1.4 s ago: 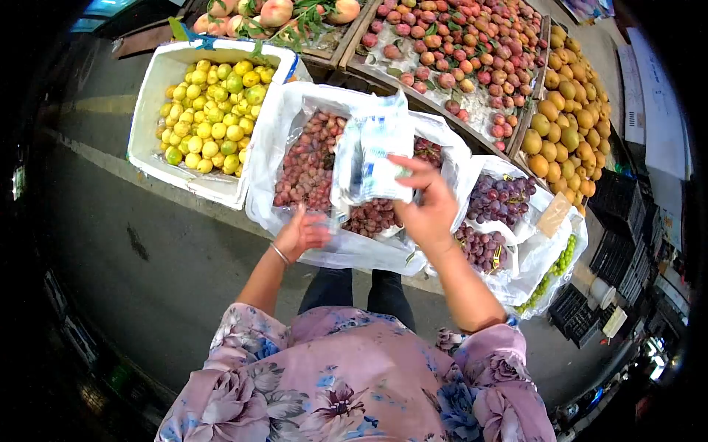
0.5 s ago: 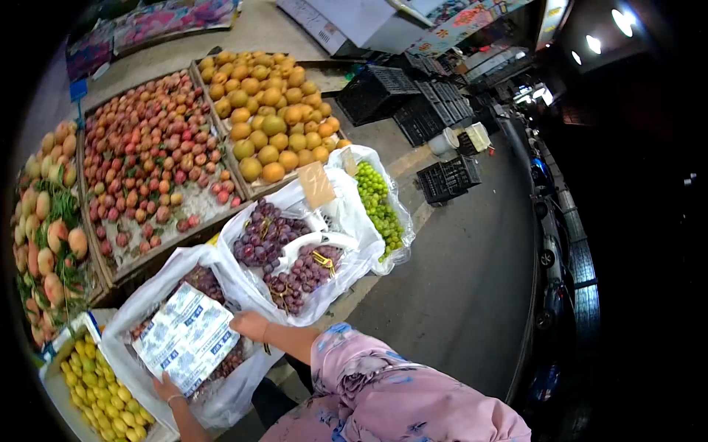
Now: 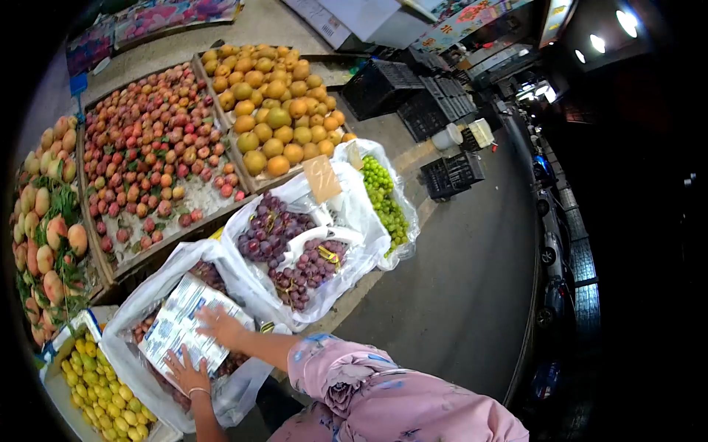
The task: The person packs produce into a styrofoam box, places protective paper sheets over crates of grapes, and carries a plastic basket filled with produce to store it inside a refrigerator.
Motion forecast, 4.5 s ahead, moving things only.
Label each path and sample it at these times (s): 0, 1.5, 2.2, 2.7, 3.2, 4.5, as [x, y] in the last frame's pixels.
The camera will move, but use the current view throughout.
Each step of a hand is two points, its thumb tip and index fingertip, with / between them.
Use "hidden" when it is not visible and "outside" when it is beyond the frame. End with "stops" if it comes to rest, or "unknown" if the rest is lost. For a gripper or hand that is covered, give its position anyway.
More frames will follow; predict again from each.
white paper sheet with blue print: [194, 331] [199, 350] stops
translucent white liner bag: [194, 337] [182, 339] [196, 338] [206, 344] [195, 337] [213, 343]
left hand: [202, 364]/[180, 349] [100, 362]/[104, 366] [182, 411]/[175, 404] [268, 373]/[276, 372] [237, 355]/[250, 361] [217, 315]/[217, 316]
right hand: [216, 339]/[198, 329] [225, 308]/[223, 301] [253, 306]/[247, 301] [294, 332]/[295, 335] [283, 324]/[278, 329] [274, 357]/[276, 365]

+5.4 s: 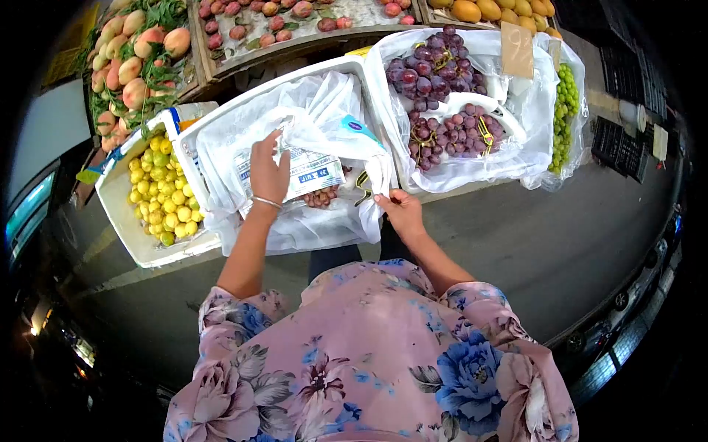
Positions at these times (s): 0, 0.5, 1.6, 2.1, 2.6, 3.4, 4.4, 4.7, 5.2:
translucent white liner bag: [297, 160] [294, 168] [293, 170] [277, 177] [266, 188] [275, 166] [245, 175] [281, 150] [281, 152]
left hand: [290, 155]/[286, 137] [384, 166]/[380, 168] [413, 180]/[403, 156] [390, 173]/[386, 170] [314, 174]/[306, 164] [253, 237]/[242, 237] [253, 237]/[222, 202] [254, 211]/[254, 197] [238, 218]/[228, 201]
right hand: [378, 199]/[383, 205] [401, 193]/[403, 184] [407, 163]/[409, 166] [423, 194]/[442, 208] [534, 282]/[555, 293] [442, 227]/[442, 210] [208, 212]/[216, 207] [313, 165]/[327, 157] [329, 169]/[338, 161]

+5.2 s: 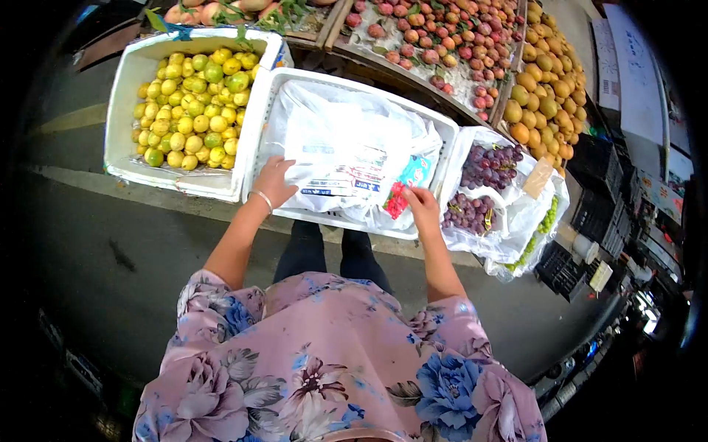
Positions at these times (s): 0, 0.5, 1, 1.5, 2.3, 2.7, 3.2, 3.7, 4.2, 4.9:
white paper sheet with blue print: [343, 164] [343, 164] [333, 160] [324, 199] [323, 202] [324, 200] [324, 204] [316, 249] [320, 251] [319, 260]
translucent white liner bag: [354, 152] [343, 154] [342, 151] [334, 191] [334, 194] [336, 192] [334, 194] [330, 227] [329, 236] [327, 237]
white plastic basket: [352, 152] [348, 153] [348, 151] [338, 189] [339, 192] [340, 191] [338, 188] [334, 218] [333, 229] [331, 226]
left hand: [293, 185]/[292, 162] [257, 194]/[248, 200] [267, 198]/[265, 196] [260, 235]/[255, 233] [251, 231]/[248, 232] [248, 222]/[245, 220] [248, 212]/[245, 205] [250, 255]/[248, 249] [252, 251]/[247, 241] [257, 228]/[254, 231]
right hand: [406, 193]/[409, 190] [401, 226]/[396, 229] [402, 225]/[398, 226] [388, 259]/[384, 260] [419, 198]/[430, 198] [401, 240]/[407, 242] [407, 232]/[411, 232] [399, 259]/[405, 258] [407, 243]/[407, 242] [408, 238]/[405, 246]

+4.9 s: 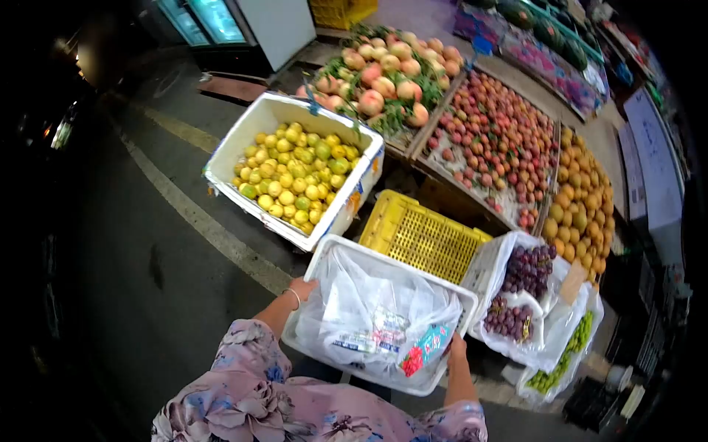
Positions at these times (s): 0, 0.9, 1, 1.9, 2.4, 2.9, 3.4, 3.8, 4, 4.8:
white paper sheet with blue print: [367, 320] [235, 404] [200, 388] [106, 232] [98, 170] [125, 113] [188, 38] outside outside outside
translucent white liner bag: [376, 313] [239, 394] [202, 380] [114, 219] [109, 157] [131, 105] [195, 33] outside outside outside
white plastic basket: [378, 315] [240, 394] [204, 378] [115, 217] [109, 156] [132, 104] [195, 33] outside outside outside
left hand: [318, 280]/[311, 286] [170, 363]/[173, 362] [152, 353]/[154, 356] [86, 253]/[86, 259] [80, 191]/[80, 197] [117, 109]/[114, 113] [185, 32]/[184, 35] outside outside outside
right hand: [451, 330]/[446, 337] [422, 423]/[423, 426] [350, 415]/[357, 419] [137, 186]/[147, 181] [129, 127]/[137, 122] [150, 99]/[153, 99] [208, 36]/[211, 34] outside outside outside

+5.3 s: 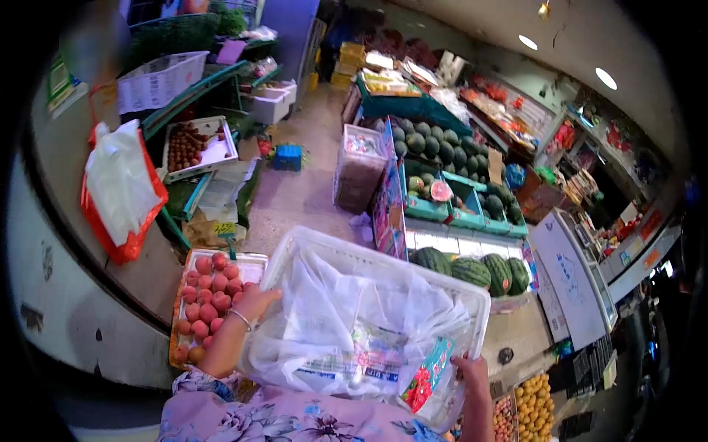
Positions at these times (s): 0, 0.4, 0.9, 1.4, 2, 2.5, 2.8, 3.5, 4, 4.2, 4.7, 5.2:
white paper sheet with blue print: [348, 343] [362, 276] [349, 174] [327, 129] [329, 101] [328, 89] [334, 86] [335, 75] [335, 74] stops
translucent white liner bag: [363, 329] [375, 263] [353, 167] [332, 125] [335, 100] [333, 88] [337, 85] [338, 74] [338, 73] stops
white plastic basket: [365, 327] [376, 262] [355, 166] [333, 125] [335, 99] [333, 88] [338, 85] [338, 74] [339, 74] [340, 72] stops
left hand: [276, 291]/[273, 293] [306, 232]/[302, 240] [301, 158]/[297, 165] [293, 118]/[290, 123] [302, 96]/[300, 99] [307, 84]/[305, 87] [315, 80]/[314, 83] [318, 73]/[317, 74] stops
right hand: [454, 359]/[462, 360] [454, 297]/[460, 299] [415, 177]/[420, 177] [378, 134]/[381, 135] [368, 104]/[371, 104] [360, 92]/[363, 93] [364, 90]/[366, 90] [359, 76]/[360, 76] [356, 76]/[358, 76] [356, 73]/[358, 73] [351, 67]/[352, 67] [349, 69]/[351, 69]

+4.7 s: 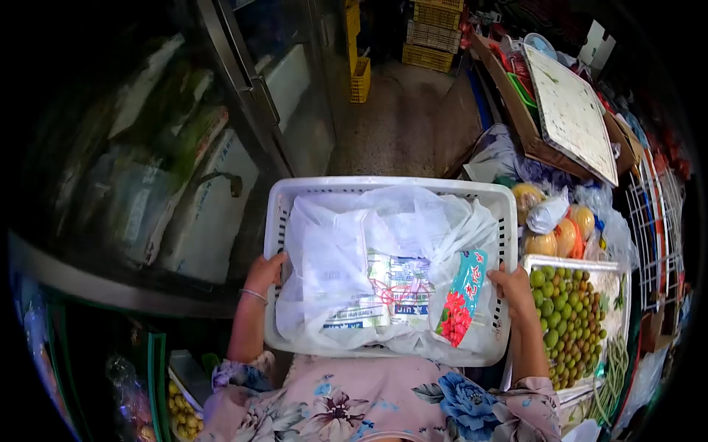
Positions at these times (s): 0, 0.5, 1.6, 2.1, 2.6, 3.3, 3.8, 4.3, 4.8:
white paper sheet with blue print: [371, 282] [381, 204] [383, 160] [386, 168] [387, 164] [382, 187] [389, 198] [396, 197] [384, 203]
translucent white liner bag: [387, 271] [396, 197] [394, 154] [385, 158] [390, 158] [392, 177] [392, 184] [395, 183] [386, 194]
white plastic basket: [391, 270] [397, 195] [397, 152] [385, 158] [393, 158] [393, 175] [393, 182] [395, 181] [386, 192]
metal-framed glass refrigerator door: [149, 166] [149, 166] [149, 166] [149, 166] [123, 147] [93, 232] [116, 296] [164, 352] [150, 252]
left hand: [285, 253]/[281, 264] [306, 197]/[301, 207] [308, 158]/[304, 167] [305, 152]/[279, 162] [303, 158]/[265, 156] [299, 220]/[269, 215] [315, 254]/[280, 258] [342, 262]/[312, 270] [371, 287]/[375, 289]
right hand: [492, 274]/[499, 272] [476, 192]/[483, 189] [470, 153]/[474, 152] [467, 155]/[469, 154] [472, 156]/[475, 157] [433, 149]/[436, 150] [427, 145]/[427, 145] [413, 140]/[414, 139] [383, 148]/[385, 146]

